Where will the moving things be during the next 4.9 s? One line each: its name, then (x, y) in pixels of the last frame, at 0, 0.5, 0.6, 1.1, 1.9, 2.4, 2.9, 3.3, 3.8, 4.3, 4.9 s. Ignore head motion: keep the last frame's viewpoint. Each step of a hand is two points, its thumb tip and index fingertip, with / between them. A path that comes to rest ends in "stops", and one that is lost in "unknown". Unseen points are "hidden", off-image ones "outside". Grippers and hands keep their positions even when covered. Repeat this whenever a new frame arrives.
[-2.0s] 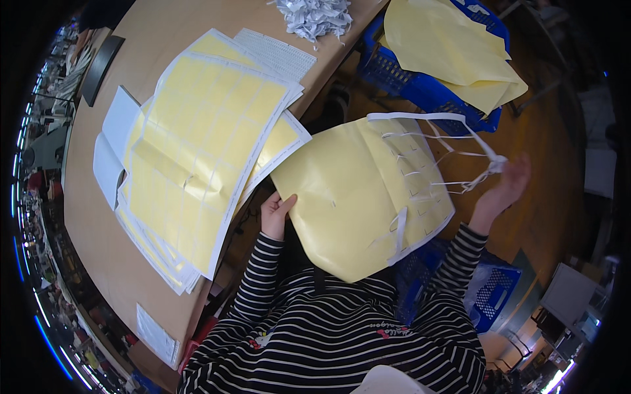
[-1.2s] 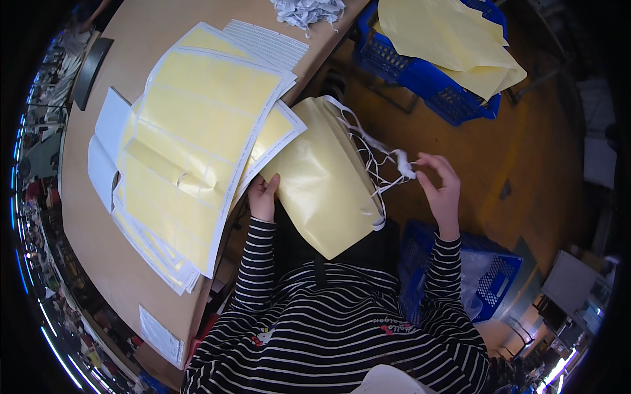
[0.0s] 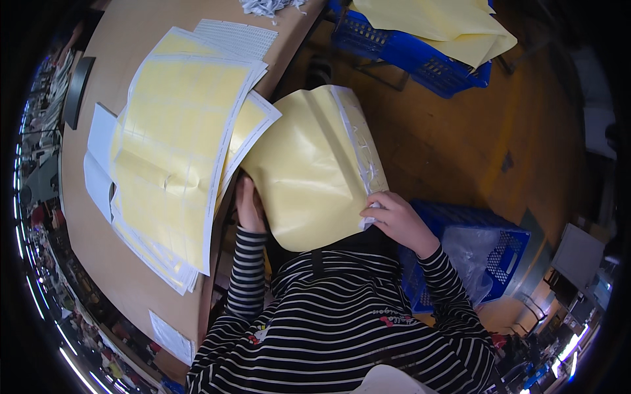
yellow label backing sheet: (314, 169) (329, 186) (330, 190) (333, 190) (331, 190) (335, 193) (337, 187) (349, 193) (352, 193) (356, 199) (430, 7)
bunch of white label trim strips: (369, 187) (437, 170) (443, 169) (486, 155) (374, 156) (366, 144) (430, 132) (520, 165) (536, 271) (452, 130) (598, 231)
left hand: (259, 182)/(254, 172) (277, 221)/(264, 194) (275, 225)/(261, 198) (265, 234)/(252, 209) (325, 169)/(317, 143) (334, 182)/(308, 150) (332, 184)/(307, 151) (332, 182)/(315, 152) (372, 130)/(377, 88) (424, 120)/(436, 96) outside
right hand: (372, 225)/(362, 214) (449, 168)/(447, 158) (456, 161)/(453, 152) (512, 147)/(512, 140) (368, 209)/(351, 197) (377, 159)/(359, 136) (450, 133)/(440, 115) (543, 177)/(547, 163) (567, 273)/(577, 246) (455, 124)/(479, 97) unknown

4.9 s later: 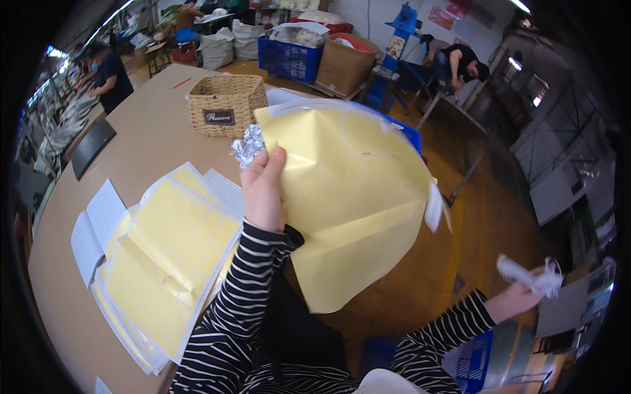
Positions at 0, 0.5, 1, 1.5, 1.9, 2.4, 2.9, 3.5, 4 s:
yellow label backing sheet: (345, 197) (368, 267) (317, 299) (315, 296) (309, 309) (300, 305) (292, 314) stops
bunch of white label trim strips: (534, 278) (505, 255) (279, 314) (334, 286) (376, 261) (296, 289) (338, 241) (321, 250) (344, 242)
left hand: (280, 153)/(293, 149) (342, 249)/(341, 244) (265, 320)/(269, 316) (264, 315)/(269, 313) (249, 336)/(253, 334) (242, 338)/(239, 342) (231, 349)/(228, 354) (233, 355)/(236, 352) (233, 355)/(236, 353)
right hand: (552, 277)/(557, 268) (533, 251)/(538, 218) (286, 318)/(261, 313) (295, 304)/(270, 293) (381, 243)/(371, 221) (311, 315)/(292, 305) (346, 270)/(337, 249) (334, 280)/(324, 262) (348, 274)/(341, 253)

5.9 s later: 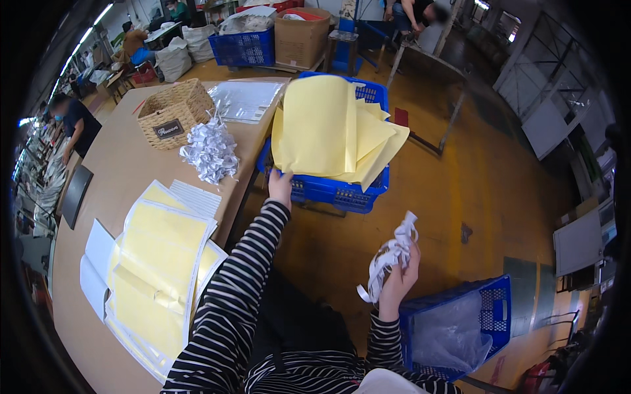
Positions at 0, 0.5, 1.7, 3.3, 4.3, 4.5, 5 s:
bunch of white label trim strips: (390, 256) (352, 222) (268, 254) hidden hidden hidden hidden
yellow label backing sheet: (158, 276) (158, 276) (158, 276) (181, 275) (225, 268) (277, 270) (312, 232)
left hand: (286, 168)/(283, 165) (303, 244)/(309, 239) (263, 260)/(265, 247) (175, 347)/(158, 347) (267, 377)/(272, 354) (292, 348)/(302, 323) (270, 277)/(278, 280)
right hand: (397, 258)/(410, 242) (368, 225)/(383, 209) (277, 252)/(270, 246) (211, 99)/(213, 98) (236, 251)/(243, 230) (294, 217)/(304, 199) (267, 272)/(261, 268)

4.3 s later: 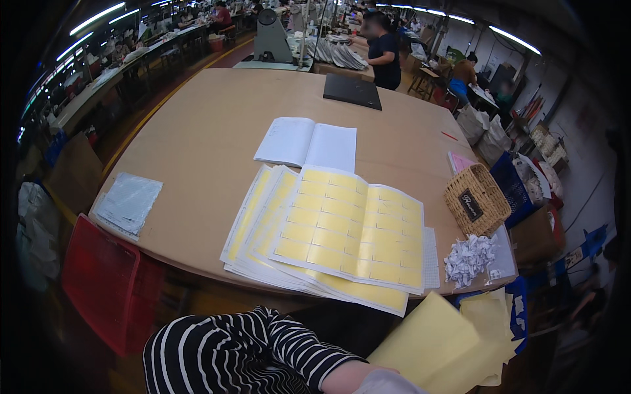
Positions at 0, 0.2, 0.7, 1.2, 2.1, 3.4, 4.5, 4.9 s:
yellow label backing sheet: (429, 345) (423, 371) (420, 363) (371, 356) (375, 336) (377, 337) (374, 335) (373, 333)
left hand: outside outside (380, 349)/(376, 353) (354, 339)/(359, 343) (354, 338)/(355, 340) (352, 338)/(354, 336) (344, 343)/(360, 328) (342, 330)/(350, 319)
right hand: (477, 367)/(492, 367) (490, 380)/(503, 381) (397, 353)/(403, 349) (357, 351)/(367, 345) (357, 347)/(361, 345) (352, 345)/(352, 345) (362, 338)/(351, 338) (359, 336)/(353, 331)

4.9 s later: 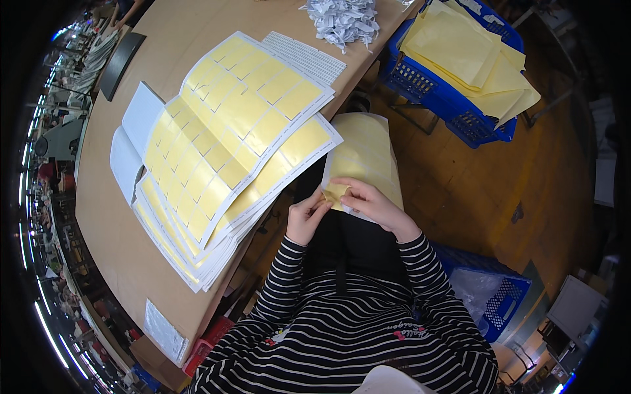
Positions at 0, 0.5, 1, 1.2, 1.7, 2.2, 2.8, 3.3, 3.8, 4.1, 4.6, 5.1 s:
yellow label backing sheet: (361, 165) (366, 165) (370, 171) (371, 176) (379, 173) (362, 167) (406, 177) (368, 191) (388, 206) (389, 208) (350, 214) (354, 204)
bunch of white label trim strips: hidden hidden (367, 179) (395, 161) (369, 223) (472, 197) (426, 196) (420, 188) (483, 162) (491, 170) (354, 147) (481, 154)
left hand: (328, 204)/(323, 185) (336, 204)/(337, 196) (348, 207)/(351, 204) (335, 212)/(339, 212) (344, 208)/(348, 207) (316, 219)/(320, 220) (361, 254)/(365, 248) (343, 210)/(344, 207) (334, 231)/(338, 228) (317, 228)/(320, 230) (307, 234)/(309, 237) (291, 236)/(297, 232)
right hand: (341, 199)/(332, 197) (344, 202)/(340, 189) (384, 175)/(381, 170) (432, 154)/(425, 149) (375, 231)/(366, 208) (510, 186)/(509, 179) (365, 211)/(361, 186) (375, 198)/(367, 191) (531, 162)/(534, 160) (525, 174)/(531, 159) (358, 154)/(348, 137) (501, 156)/(503, 151)

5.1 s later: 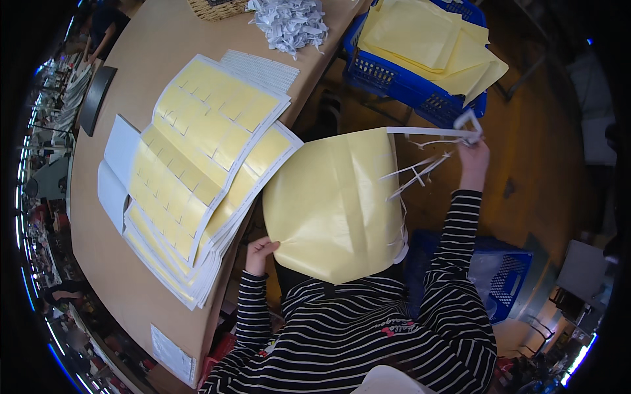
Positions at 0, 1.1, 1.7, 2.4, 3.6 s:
yellow label backing sheet: (333, 205) (323, 232) (354, 228) (437, 194) (386, 138)
bunch of white label trim strips: (456, 135) (394, 177) (444, 164) (532, 195) (533, 189)
left hand: (276, 244)/(281, 240) (287, 280)/(279, 269) (326, 159)/(325, 160) (454, 149)/(452, 142) (361, 154)/(363, 138)
right hand: (477, 133)/(478, 128) (401, 183)/(386, 152) (464, 162)/(460, 155) (578, 182)/(573, 193) (542, 200)/(547, 184)

